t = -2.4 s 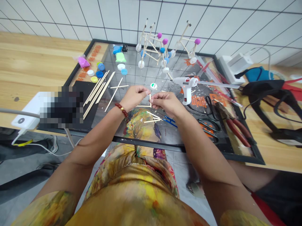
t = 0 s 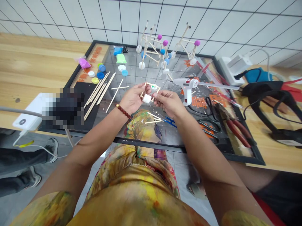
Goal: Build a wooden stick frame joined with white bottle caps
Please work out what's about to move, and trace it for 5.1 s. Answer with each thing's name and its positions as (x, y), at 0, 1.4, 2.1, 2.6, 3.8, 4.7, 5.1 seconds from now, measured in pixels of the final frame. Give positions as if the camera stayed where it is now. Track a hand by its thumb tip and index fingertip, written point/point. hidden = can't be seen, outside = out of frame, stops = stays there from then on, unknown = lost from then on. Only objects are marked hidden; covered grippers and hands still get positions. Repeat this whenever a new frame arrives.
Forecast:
short wooden stick: (152, 85) (152, 90) (153, 90) (155, 84) (152, 102) (153, 93) (152, 93)
left hand: (146, 85)/(147, 84) (147, 88)/(150, 89) (148, 88)/(151, 90) (148, 86)/(150, 78) (144, 83)/(148, 82) (152, 91)/(154, 92) (150, 87)/(151, 90)
right hand: (150, 94)/(154, 98) (155, 87)/(157, 95) (157, 86)/(158, 94) (155, 89)/(158, 94) (156, 102)/(156, 103) (152, 96)/(156, 99) (154, 95)/(155, 97)

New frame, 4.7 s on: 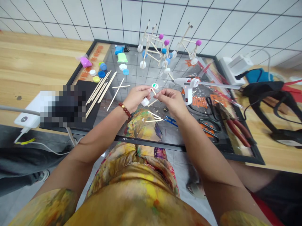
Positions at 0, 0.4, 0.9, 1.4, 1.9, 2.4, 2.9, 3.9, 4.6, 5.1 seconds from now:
U-shaped wooden stick frame with white cap: (147, 101) (146, 101) (147, 99) (145, 101) (148, 99) (145, 101) (145, 103) (146, 104) (145, 105) (133, 82)
short wooden stick: (154, 92) (153, 92) (154, 89) (152, 92) (157, 95) (152, 99) (152, 101) stops
left hand: (152, 90)/(155, 91) (151, 86)/(152, 89) (148, 85)/(151, 88) (149, 89)/(151, 92) (153, 102)/(147, 88) (146, 107)/(149, 94) (148, 106)/(147, 95) (149, 106)/(149, 96) (149, 108)/(150, 97) (145, 82)/(135, 70)
right hand: (152, 95)/(157, 98) (155, 94)/(156, 96) (154, 93)/(157, 97) (154, 93)/(156, 95) (155, 97)/(157, 99) (153, 101)/(152, 102) (156, 105)/(152, 104) (155, 105)/(150, 105) (158, 105)/(150, 104) (149, 104)/(151, 104)

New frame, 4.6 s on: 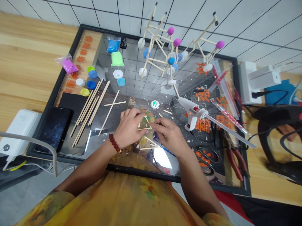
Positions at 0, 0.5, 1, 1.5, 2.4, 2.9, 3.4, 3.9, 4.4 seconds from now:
U-shaped wooden stick frame with white cap: (142, 125) (128, 111) (94, 103) (94, 106) (135, 123) (136, 126) (137, 127) stops
short wooden stick: (148, 121) (148, 122) (119, 145) (120, 153) (143, 121) (144, 121) (144, 126) stops
left hand: (146, 129)/(148, 116) (142, 113)/(130, 95) (77, 86)/(84, 79) (102, 103)/(93, 88) (139, 128)/(140, 116) (139, 130)/(140, 118) (140, 132)/(143, 119) (140, 133)/(142, 118) (139, 132)/(142, 120)
right hand: (156, 128)/(147, 125) (146, 126)/(149, 123) (128, 144)/(128, 144) (129, 150)/(131, 149) (147, 130)/(142, 117) (149, 128)/(139, 116) (147, 132)/(141, 118) (148, 133)/(145, 120) (147, 132)/(144, 122)

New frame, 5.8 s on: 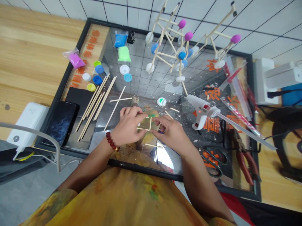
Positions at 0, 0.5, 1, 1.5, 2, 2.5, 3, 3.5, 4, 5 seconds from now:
left hand: (144, 129)/(148, 117) (144, 129)/(148, 117) (144, 129)/(148, 117) (144, 130)/(147, 114) (143, 129)/(146, 117) (144, 128)/(147, 116) (144, 129)/(147, 116) (144, 129)/(146, 116) (144, 129)/(146, 116) (143, 134)/(145, 106)
right hand: (152, 130)/(150, 121) (152, 130)/(149, 121) (152, 129)/(149, 119) (153, 130)/(149, 118) (152, 130)/(148, 118) (151, 128)/(147, 119) (151, 129)/(148, 118) (153, 132)/(149, 115) (153, 130)/(149, 117) (151, 129)/(148, 119)

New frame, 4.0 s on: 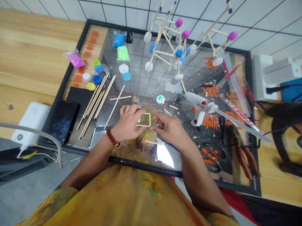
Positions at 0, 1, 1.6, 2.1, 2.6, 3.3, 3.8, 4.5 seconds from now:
white hot glue gun: (200, 106) (200, 106) (200, 106) (200, 106) (199, 106) (181, 116) (172, 117) (172, 117)
left hand: (144, 126)/(146, 114) (142, 131)/(144, 104) (144, 125)/(144, 110) stops
right hand: (152, 127)/(148, 115) (151, 126)/(147, 116) (151, 126)/(147, 116) (155, 127)/(152, 116) (189, 113)/(198, 108) (170, 120)/(167, 116) (165, 122)/(160, 117) (164, 123)/(160, 117)

